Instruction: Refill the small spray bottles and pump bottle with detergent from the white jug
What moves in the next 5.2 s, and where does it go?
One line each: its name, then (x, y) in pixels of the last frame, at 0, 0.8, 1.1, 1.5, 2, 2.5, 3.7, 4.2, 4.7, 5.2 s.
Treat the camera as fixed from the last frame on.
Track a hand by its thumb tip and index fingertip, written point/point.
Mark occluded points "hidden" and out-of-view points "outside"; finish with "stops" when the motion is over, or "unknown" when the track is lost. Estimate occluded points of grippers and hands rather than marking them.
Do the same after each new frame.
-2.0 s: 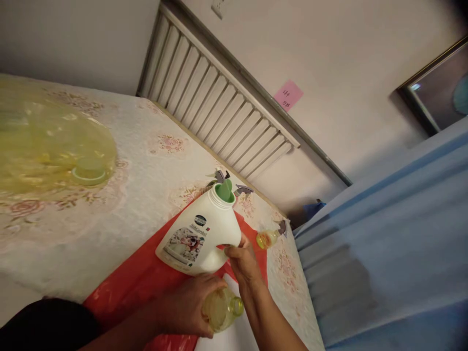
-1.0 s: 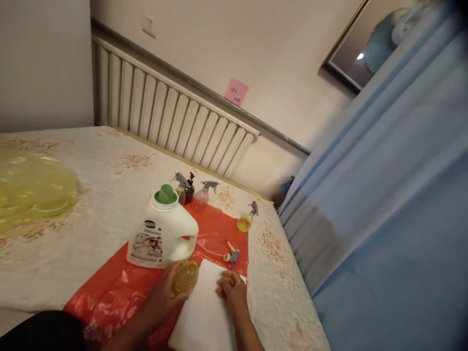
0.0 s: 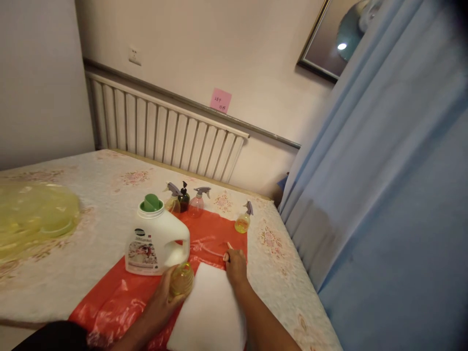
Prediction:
grey trigger spray head with tube: hidden (226, 269) (223, 286) (237, 289) (242, 272) (216, 250) (181, 260) stops
left hand: (182, 290)/(179, 267) (184, 287)/(179, 265) (184, 288)/(179, 266) (183, 289)/(179, 266) (184, 291)/(179, 266) (184, 292)/(180, 267) (183, 294)/(180, 267) (182, 294)/(179, 262) (185, 284)/(180, 263) (188, 271)/(186, 268)

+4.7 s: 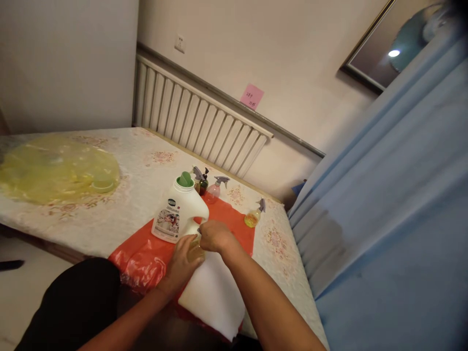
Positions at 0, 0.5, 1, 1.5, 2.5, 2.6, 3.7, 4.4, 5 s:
grey trigger spray head with tube: (201, 231) (201, 231) (209, 236) (209, 240) (205, 234) (206, 235) stops
left hand: (200, 255)/(197, 236) (204, 244)/(203, 241) (205, 244)/(205, 239) (203, 244)/(207, 240) (202, 244)/(205, 242) (202, 244)/(205, 241) (201, 246)/(202, 240) stops
right hand: (204, 242)/(203, 240) (200, 245)/(203, 241) (209, 227)/(201, 226) (207, 240)/(197, 239) (203, 244)/(204, 241) (201, 246)/(202, 240) (200, 244)/(203, 243) (203, 244)/(201, 244) (202, 244)/(206, 246)

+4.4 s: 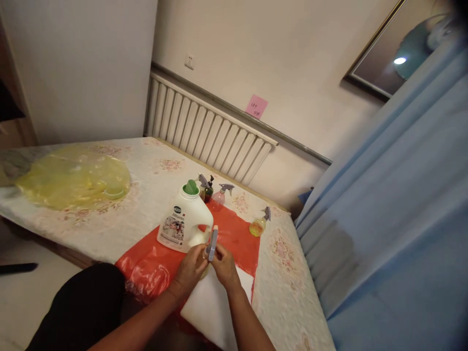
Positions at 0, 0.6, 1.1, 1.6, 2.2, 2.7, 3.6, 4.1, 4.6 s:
right hand: (207, 252)/(205, 252) (206, 253)/(210, 255) (208, 253)/(209, 258) (206, 254)/(206, 256) (205, 255)/(205, 259) (206, 253)/(207, 261) (207, 251)/(206, 249) (208, 253)/(206, 248) (211, 264)/(210, 252)

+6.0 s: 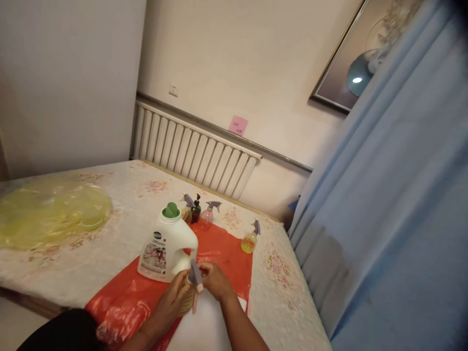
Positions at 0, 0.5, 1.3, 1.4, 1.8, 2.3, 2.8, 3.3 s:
right hand: (190, 277)/(191, 279) (189, 284)/(196, 279) (189, 283)/(192, 279) (188, 282)/(193, 278) (188, 282)/(193, 280) (188, 281)/(191, 282) (187, 282)/(190, 280) (228, 301)/(225, 289)

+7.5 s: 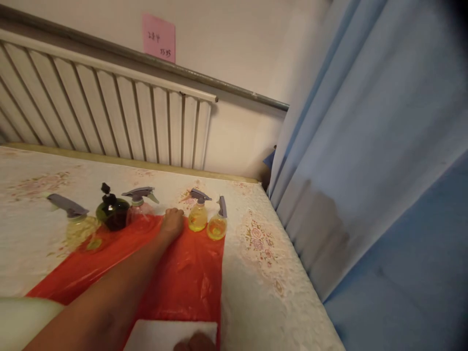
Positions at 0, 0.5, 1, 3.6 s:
left hand: (186, 219)/(183, 216) (182, 272)/(186, 276) (166, 328)/(174, 322) (166, 328)/(175, 317)

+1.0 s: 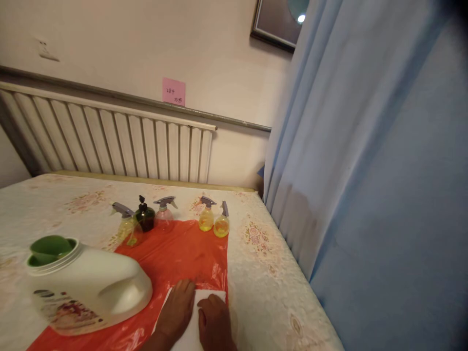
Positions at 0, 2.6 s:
right hand: (206, 313)/(198, 312) (229, 225)/(231, 223)

